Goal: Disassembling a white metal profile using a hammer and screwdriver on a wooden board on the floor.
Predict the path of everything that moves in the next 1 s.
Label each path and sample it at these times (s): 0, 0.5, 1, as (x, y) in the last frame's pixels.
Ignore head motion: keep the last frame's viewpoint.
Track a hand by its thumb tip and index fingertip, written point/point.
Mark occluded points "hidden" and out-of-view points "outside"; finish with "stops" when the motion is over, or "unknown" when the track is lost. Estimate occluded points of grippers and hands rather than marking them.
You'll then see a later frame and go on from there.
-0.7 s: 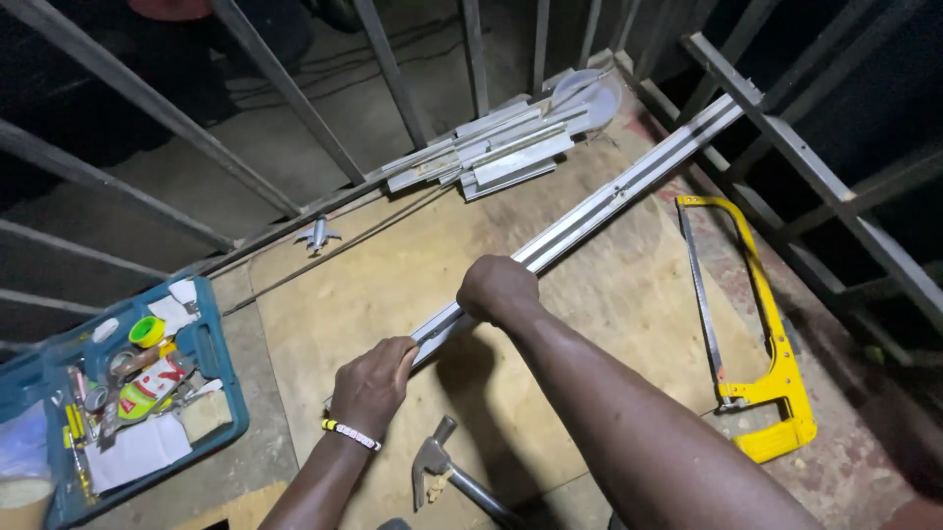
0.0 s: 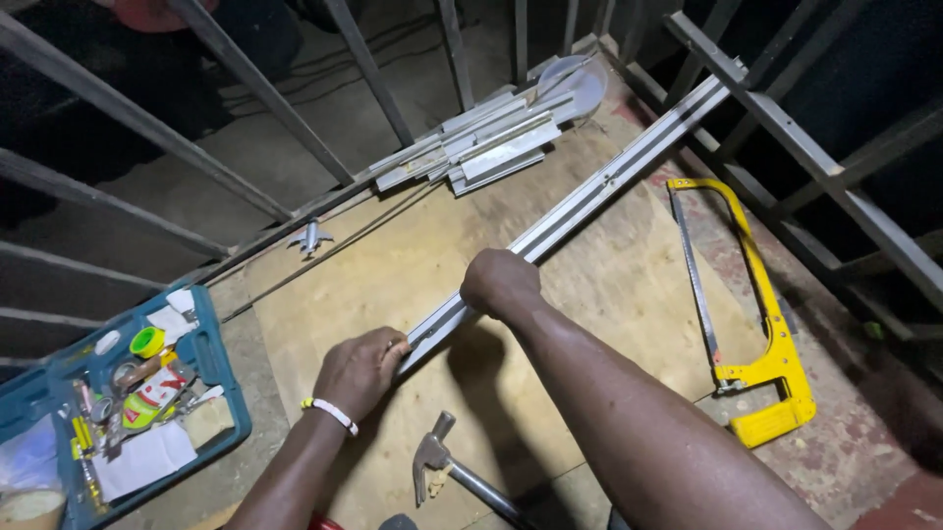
left hand: (406, 343)/(407, 340) (430, 335)/(430, 329) (435, 337)/(419, 337)
right hand: (479, 287)/(486, 289) (471, 289)/(480, 285) (498, 312)/(513, 308)

